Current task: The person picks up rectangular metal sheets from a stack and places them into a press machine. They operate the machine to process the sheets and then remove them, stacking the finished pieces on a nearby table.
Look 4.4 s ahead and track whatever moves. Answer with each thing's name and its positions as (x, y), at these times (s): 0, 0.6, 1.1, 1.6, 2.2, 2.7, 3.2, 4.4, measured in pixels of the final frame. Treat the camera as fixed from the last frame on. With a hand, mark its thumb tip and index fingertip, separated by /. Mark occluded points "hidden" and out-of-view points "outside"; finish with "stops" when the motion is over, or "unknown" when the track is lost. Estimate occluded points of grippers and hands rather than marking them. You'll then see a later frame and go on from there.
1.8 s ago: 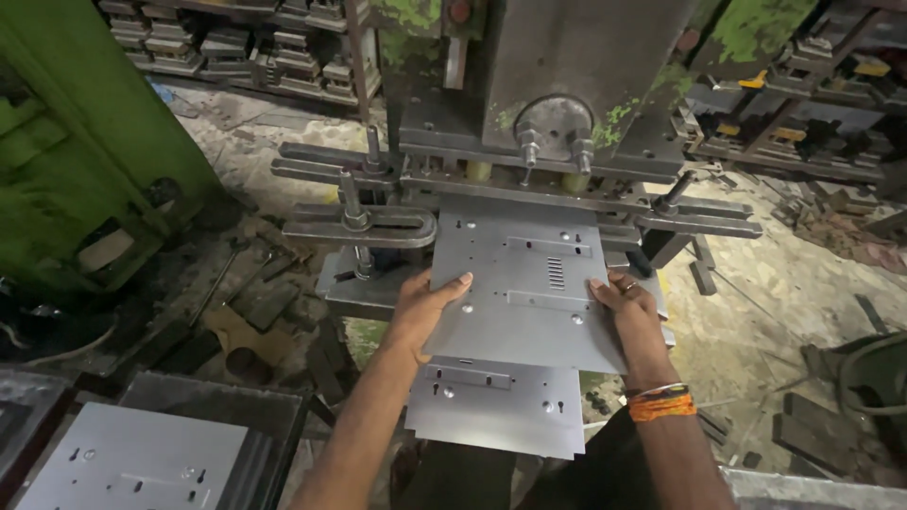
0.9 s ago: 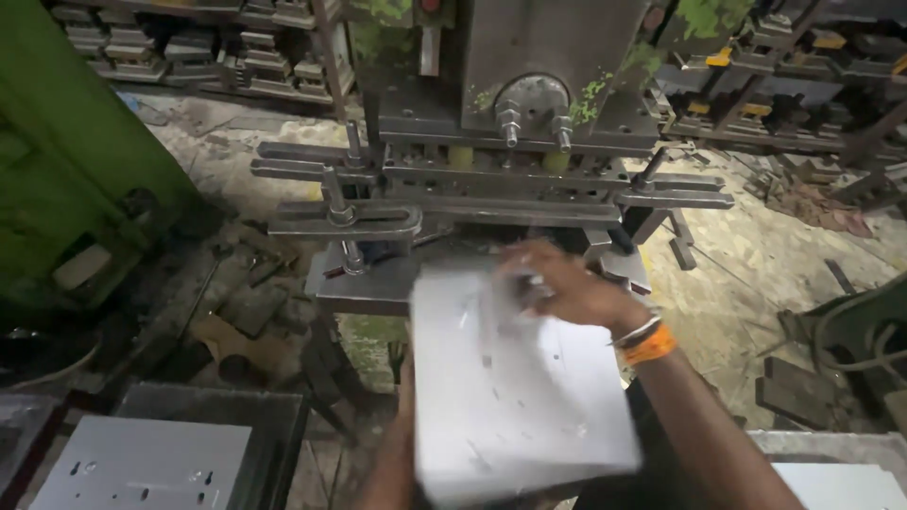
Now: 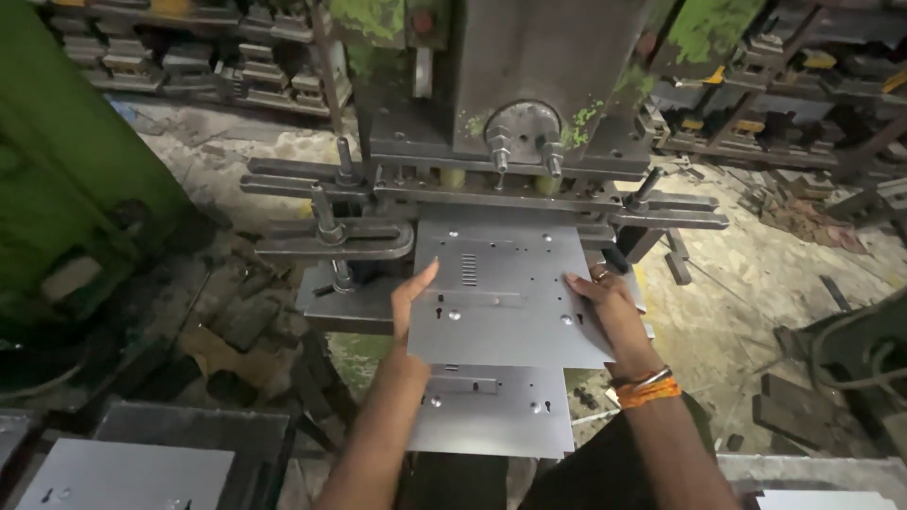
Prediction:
perforated rectangular metal sheet: (505, 285) (496, 281) (499, 287) (469, 385) stops
perforated rectangular metal sheet: (125, 486) (125, 486) (125, 486) (125, 486) outside outside outside (491, 285)
left hand: (431, 264)/(460, 259) (425, 261)/(451, 256) (430, 267)/(439, 260) (386, 345)/(362, 313) (72, 465)/(19, 481) (6, 459)/outside (87, 439)/(99, 448) (443, 268)/(442, 263)
right hand: (571, 279)/(564, 280) (564, 276)/(555, 271) (565, 282)/(561, 265) (567, 333)/(582, 301) outside outside/(218, 498) outside/(280, 508) (561, 284)/(552, 280)

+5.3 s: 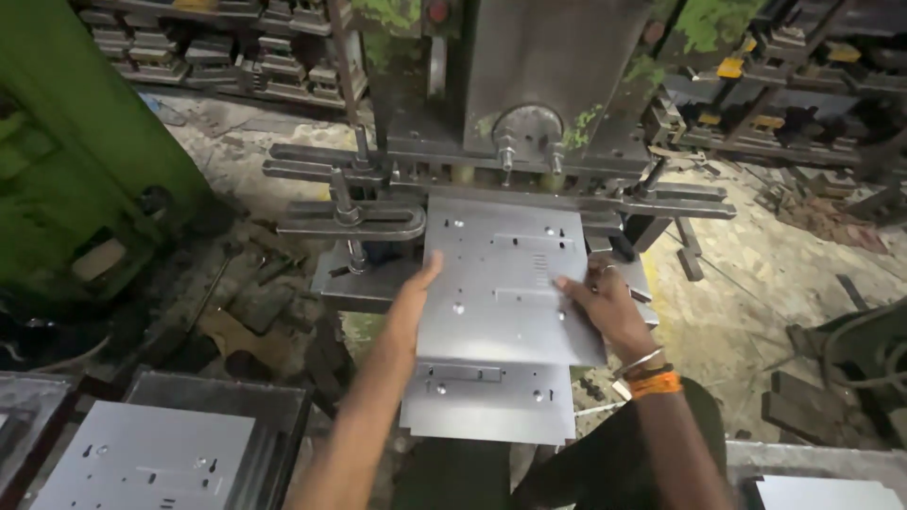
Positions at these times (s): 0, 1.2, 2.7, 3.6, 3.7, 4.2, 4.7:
perforated rectangular metal sheet: (507, 280) (513, 274) (502, 310) (485, 353) stops
perforated rectangular metal sheet: (145, 472) (145, 472) (145, 472) outside outside outside (375, 397)
left hand: (438, 258)/(462, 269) (447, 270)/(458, 269) (434, 300)/(438, 298) (78, 442)/(28, 474) (78, 442)/(23, 469) (84, 430)/(74, 462) (255, 393)/(283, 366)
right hand: (567, 275)/(581, 274) (581, 272)/(571, 259) (575, 309)/(574, 287) outside/(197, 508) outside outside (457, 380)/(456, 363)

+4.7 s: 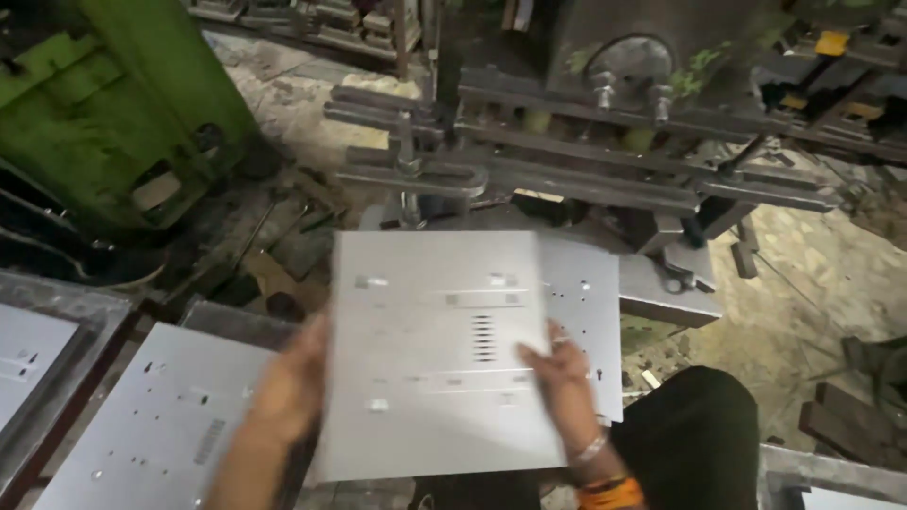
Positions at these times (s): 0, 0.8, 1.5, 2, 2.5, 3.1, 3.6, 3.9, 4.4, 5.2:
perforated rectangular metal sheet: (442, 351) (587, 226) (582, 237) (596, 272) (604, 341) (602, 227) (588, 226) (589, 228) (592, 242) (552, 331)
left hand: (318, 331)/(343, 310) (529, 214)/(522, 199) (522, 218)/(519, 214) (470, 232)/(532, 253) (507, 305)/(544, 309) (529, 224)/(545, 225) (523, 222)/(526, 213) (526, 220)/(530, 212) (530, 234)/(525, 218) (304, 312)/(304, 307)
right hand: (519, 347)/(517, 330) (656, 233)/(646, 230) (648, 242)/(651, 255) (646, 273)/(663, 250) (567, 313)/(568, 220) (669, 242)/(654, 239) (651, 236)/(653, 248) (652, 235)/(648, 243) (656, 252)/(660, 229) (350, 427)/(338, 401)

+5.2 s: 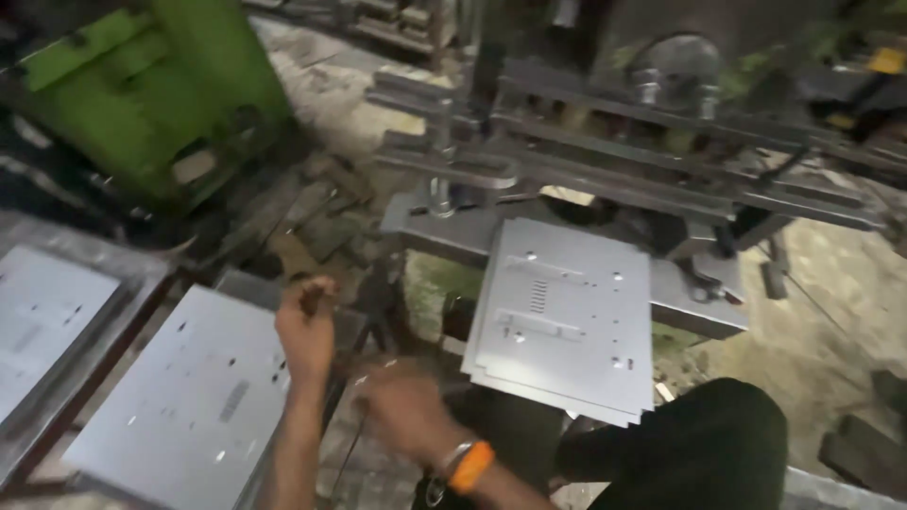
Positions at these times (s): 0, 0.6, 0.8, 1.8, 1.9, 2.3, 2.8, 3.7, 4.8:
perforated rectangular metal sheet: (196, 399) (200, 401) (196, 395) (560, 317) (599, 302) (639, 234) (618, 234) (622, 249) (633, 236)
left hand: (328, 289)/(328, 284) (188, 306)/(155, 325) (176, 296)/(141, 312) (460, 284)/(482, 289) (533, 294)/(531, 275) (572, 222)/(573, 219) (556, 217)/(554, 212) (552, 221)/(556, 228) (565, 215)/(580, 225)
right hand: (367, 405)/(356, 379) (334, 453)/(280, 395) (332, 455)/(283, 392) (635, 341)/(636, 341) (671, 329)/(666, 310) (701, 252)/(686, 244) (683, 248)/(673, 242) (675, 251)/(691, 240) (698, 255)/(694, 264)

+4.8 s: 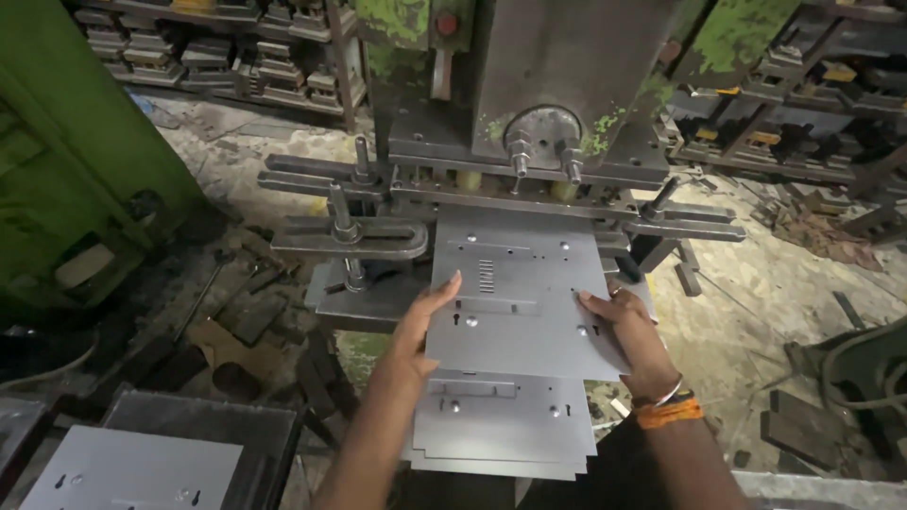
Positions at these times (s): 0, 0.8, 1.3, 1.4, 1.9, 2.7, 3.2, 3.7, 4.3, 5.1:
perforated rectangular metal sheet: (522, 289) (512, 292) (491, 376) stops
perforated rectangular metal sheet: (133, 483) (133, 483) (133, 483) (133, 483) outside outside (499, 360) (530, 286) (520, 292) (551, 395)
left hand: (455, 278)/(475, 282) (445, 272)/(455, 261) (311, 327)/(312, 318) (276, 346)/(281, 340) (75, 464)/(36, 496) (102, 441)/(103, 466) (413, 356)/(418, 327) (473, 278)/(472, 267) (469, 284)/(467, 275) (470, 382)/(505, 378)
right hand: (587, 294)/(587, 300) (578, 295)/(577, 277) (494, 355)/(500, 325) (407, 421)/(389, 386) outside outside (571, 353)/(568, 345) (599, 280)/(593, 289) (587, 284)/(584, 286) (529, 368)/(523, 283)

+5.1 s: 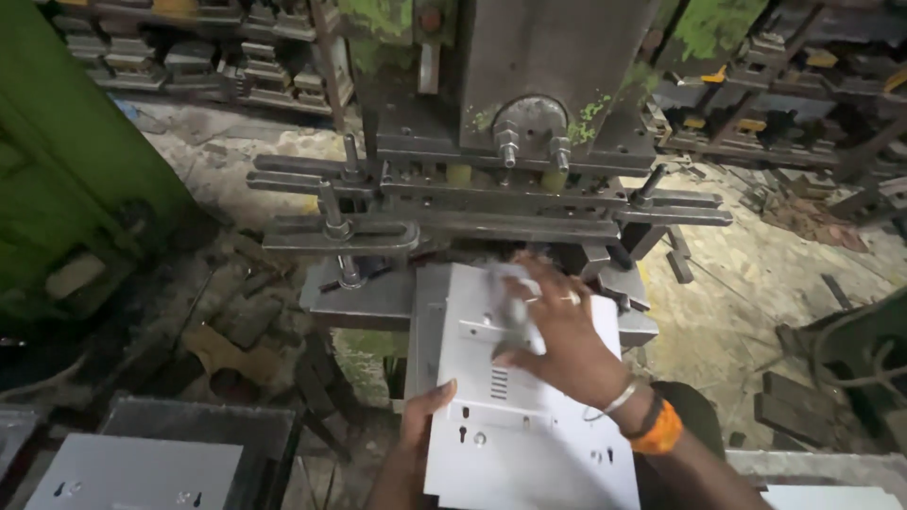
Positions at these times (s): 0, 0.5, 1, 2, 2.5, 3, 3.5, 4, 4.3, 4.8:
perforated rectangular metal sheet: (529, 394) (515, 284) (504, 280) (506, 326) (485, 362) stops
perforated rectangular metal sheet: (133, 486) (133, 486) (133, 486) (133, 486) (133, 486) (133, 486) outside outside outside (340, 435)
left hand: (447, 384)/(484, 378) (441, 269)/(466, 265) (431, 263)/(460, 257) (385, 311)/(390, 307) (262, 385)/(269, 379) (66, 423)/(12, 440) (102, 422)/(55, 453) (125, 420)/(56, 423) (175, 409)/(120, 401) (252, 416)/(278, 415)
right hand: (503, 368)/(495, 281) (581, 290)/(578, 298) (569, 283)/(570, 295) (569, 329)/(565, 307) (391, 432)/(392, 404) outside outside outside outside (435, 393)/(430, 385)

